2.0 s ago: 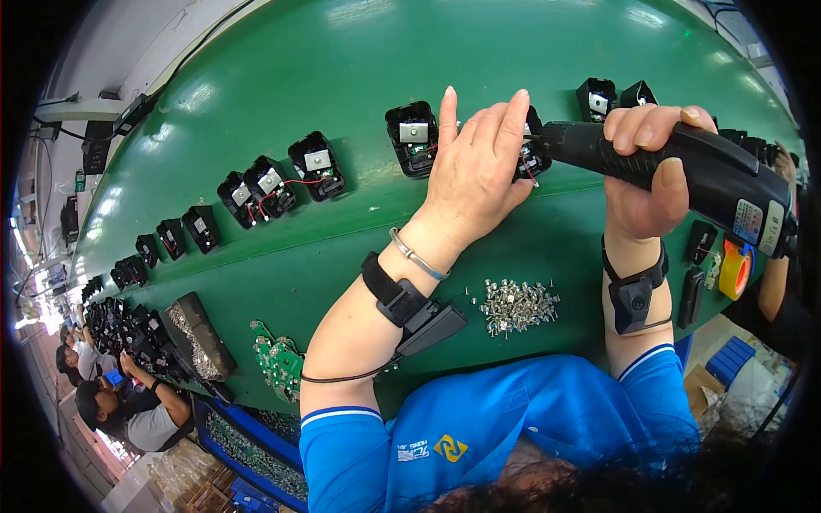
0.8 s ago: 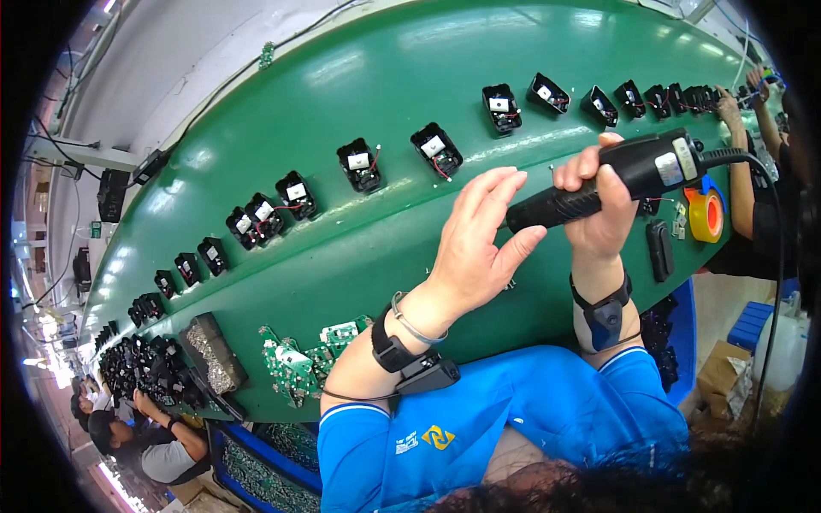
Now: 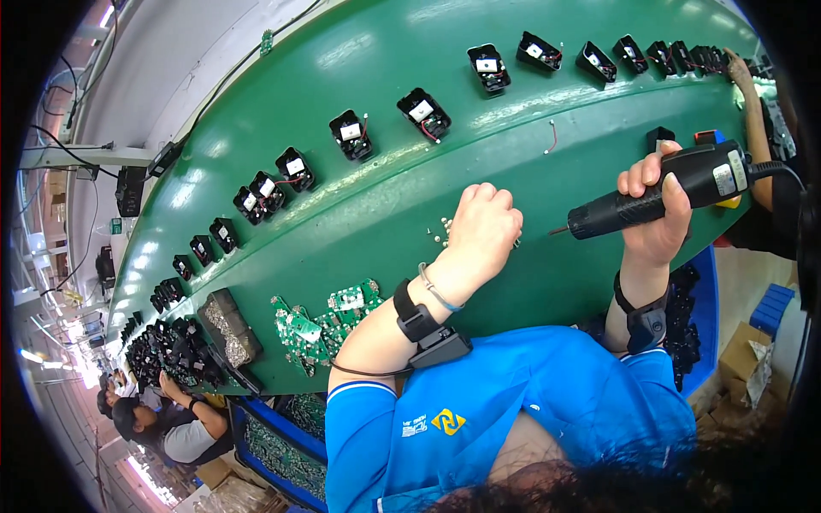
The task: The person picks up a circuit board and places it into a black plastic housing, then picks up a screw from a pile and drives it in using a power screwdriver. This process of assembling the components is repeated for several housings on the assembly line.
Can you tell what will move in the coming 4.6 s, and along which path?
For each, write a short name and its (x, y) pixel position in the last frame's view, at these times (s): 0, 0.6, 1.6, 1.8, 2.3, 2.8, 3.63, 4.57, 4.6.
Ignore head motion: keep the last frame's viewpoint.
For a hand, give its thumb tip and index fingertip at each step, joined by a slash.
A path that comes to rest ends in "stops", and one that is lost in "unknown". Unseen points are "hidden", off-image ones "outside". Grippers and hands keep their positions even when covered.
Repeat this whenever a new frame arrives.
black power screwdriver: (661, 190) (667, 158) (667, 145) (658, 117) (609, 68) (592, 64) (566, 67) (683, 167) (685, 167)
black plastic housing: (488, 69) (488, 69) (488, 69) (492, 74) (504, 95) (503, 95) (496, 96) (502, 74) (502, 74)
small silver screw: hidden (504, 180) (518, 139) (520, 109) (494, 73) hidden hidden hidden hidden
left hand: (512, 230)/(514, 224) (492, 177)/(502, 174) (503, 142)/(492, 115) (496, 109)/(474, 42) (508, 127)/(493, 51) (508, 127)/(490, 49) (503, 131)/(485, 54) (537, 207)/(537, 204) (538, 203)/(540, 200)
right hand: (673, 182)/(662, 141) (721, 166)/(702, 99) (717, 168)/(705, 92) (702, 126)/(690, 68) (630, 68)/(623, 26) (591, 59)/(592, 25) (541, 75)/(551, 42) (706, 182)/(703, 128) (712, 183)/(708, 128)

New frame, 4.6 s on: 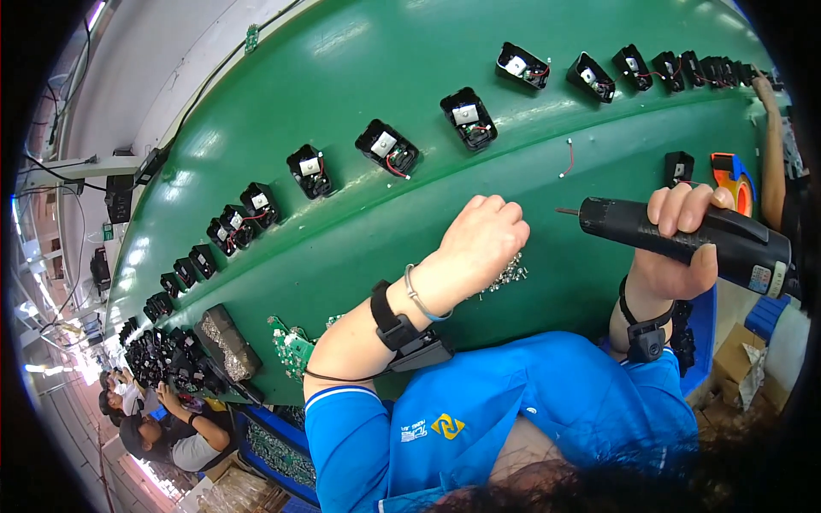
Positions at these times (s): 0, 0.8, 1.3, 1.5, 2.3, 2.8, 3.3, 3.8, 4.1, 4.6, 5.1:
black power screwdriver: (684, 237) (709, 242) (723, 230) (728, 214) (670, 104) (653, 96) (649, 97) (647, 98) (646, 98) (631, 97) (677, 116)
black plastic housing: (522, 67) (522, 67) (522, 67) (522, 67) (537, 100) (534, 102) (534, 104) (533, 105) (533, 105) (531, 107) (523, 104)
small silver screw: hidden (544, 212) (577, 182) (589, 165) (550, 87) hidden hidden hidden hidden hidden hidden
left hand: (513, 238)/(515, 235) (532, 206)/(546, 208) (534, 155)/(522, 125) (540, 105)/(504, 36) (540, 135)/(522, 46) stops
right hand: (711, 265)/(721, 190) (758, 299)/(766, 199) (762, 285)/(773, 200) (768, 259)/(773, 187) (675, 98)/(679, 59) (653, 84)/(656, 50) (648, 88)/(652, 53) (646, 89)/(649, 53) (646, 94)/(648, 55) (605, 96)/(614, 57) (698, 127)/(694, 71)

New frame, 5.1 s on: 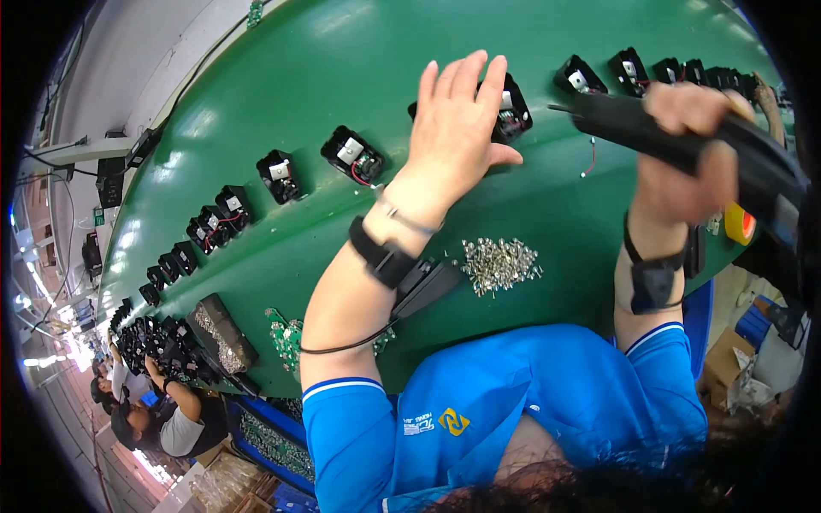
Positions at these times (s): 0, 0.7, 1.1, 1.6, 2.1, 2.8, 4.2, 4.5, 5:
black power screwdriver: (686, 144) (722, 260) (741, 268) (739, 250) (743, 247) (748, 258) (702, 102) (699, 103) (695, 105)
left hand: (509, 147)/(506, 74) (547, 275)/(547, 269) (572, 227)/(575, 221) (568, 206)/(572, 193) (575, 195)/(576, 189) (593, 206)/(601, 217) (581, 123)/(566, 44) stops
right hand: (710, 161)/(713, 93) (736, 280)/(744, 221) (778, 309)/(788, 238) (767, 270)/(770, 219) (772, 267)/(771, 216) (778, 292)/(787, 224) (702, 86)/(706, 60) (695, 87)/(702, 60) (685, 94)/(695, 64)

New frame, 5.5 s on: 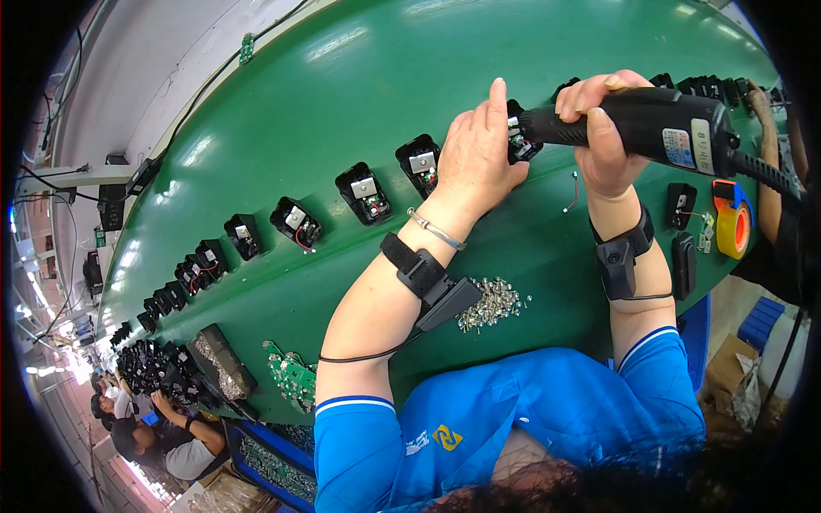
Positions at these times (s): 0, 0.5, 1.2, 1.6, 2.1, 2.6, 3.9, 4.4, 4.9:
black power screwdriver: (631, 127) (657, 151) (708, 284) (719, 292) (719, 289) (737, 206) (694, 120) (689, 121) (686, 119)
black plastic housing: (564, 92) (564, 92) (564, 92) (564, 92) (564, 92) (564, 92) (590, 112) (586, 114) (583, 114)
left hand: (519, 166)/(497, 84) (518, 166)/(503, 88) (537, 283)/(535, 277) (545, 258)/(553, 243) (554, 252)/(566, 247) (562, 173)/(546, 126) (578, 142)/(572, 64) (574, 143)/(571, 68) (567, 143)/(567, 69)
right hand: (596, 115)/(614, 78) (647, 146)/(661, 95) (722, 297)/(731, 237) (750, 330)/(763, 252) (746, 326)/(762, 249) (759, 216)/(768, 168) (685, 97)/(697, 76) (682, 104)/(692, 77) (660, 100)/(673, 76)

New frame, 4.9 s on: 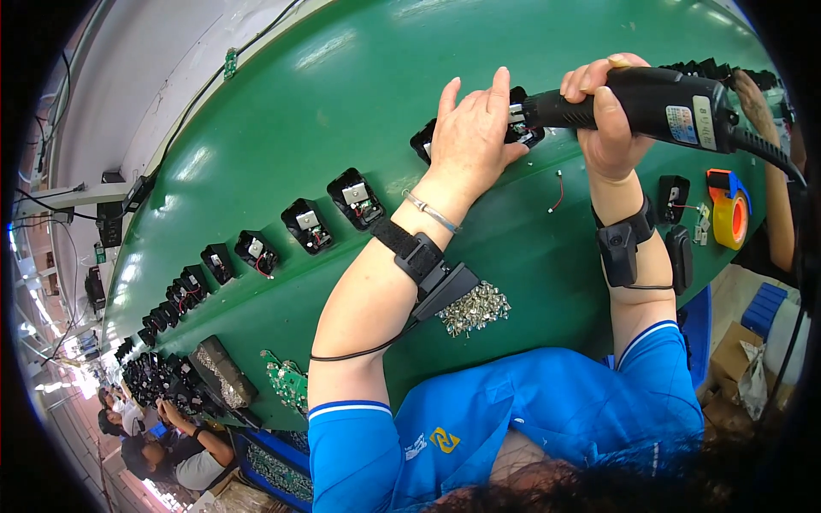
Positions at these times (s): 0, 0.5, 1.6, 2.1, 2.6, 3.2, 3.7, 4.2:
black power screwdriver: (634, 108) (701, 244) (707, 265) (716, 263) (727, 283) (742, 221) (700, 119) (697, 113)
left hand: (517, 149)/(505, 72) (514, 253)/(517, 220) (515, 276)/(509, 264) (516, 261)/(516, 251) (541, 259)/(551, 256) (572, 178)/(565, 153) (586, 137)/(574, 73) (586, 135)/(573, 81)
right hand: (600, 91)/(613, 60) (732, 258)/(737, 188) (737, 277)/(735, 215) (756, 281)/(755, 211) (762, 318)/(772, 230) (771, 239)/(769, 172) (699, 101)/(706, 75) (698, 96)/(703, 75)

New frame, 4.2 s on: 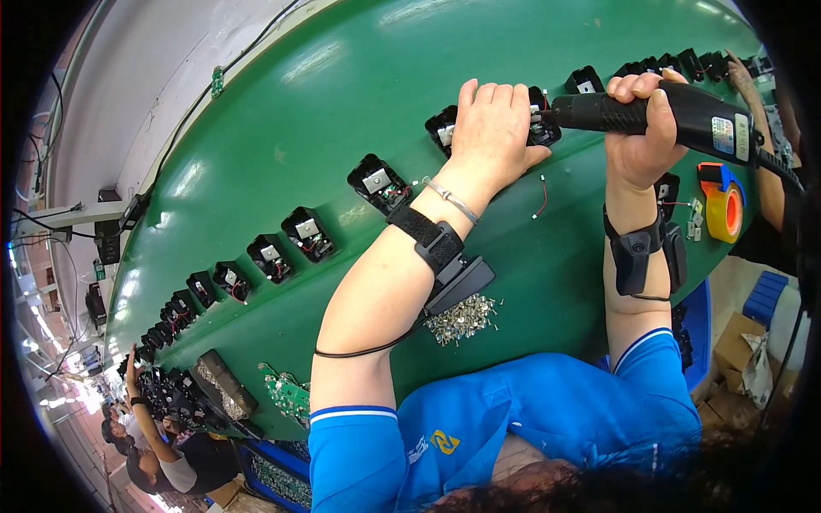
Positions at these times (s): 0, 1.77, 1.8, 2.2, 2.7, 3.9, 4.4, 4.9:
black power screwdriver: (657, 117) (697, 263) (696, 266) (719, 279) (726, 273) (697, 103) (691, 101) (685, 101)
black plastic housing: (539, 118) (520, 109) stops
left hand: (541, 148)/(523, 93) (518, 298)/(519, 281) (518, 296)/(516, 281) (538, 268)/(538, 260) (555, 247)/(562, 244) (589, 128)/(572, 67) (587, 125)/(571, 78) (585, 126)/(570, 77)
right hand: (657, 97)/(664, 71) (713, 282)/(721, 218) (711, 285)/(719, 222) (743, 298)/(749, 238) (761, 308)/(767, 233) (698, 83)/(702, 62) (684, 77)/(694, 61) (671, 81)/(682, 56)

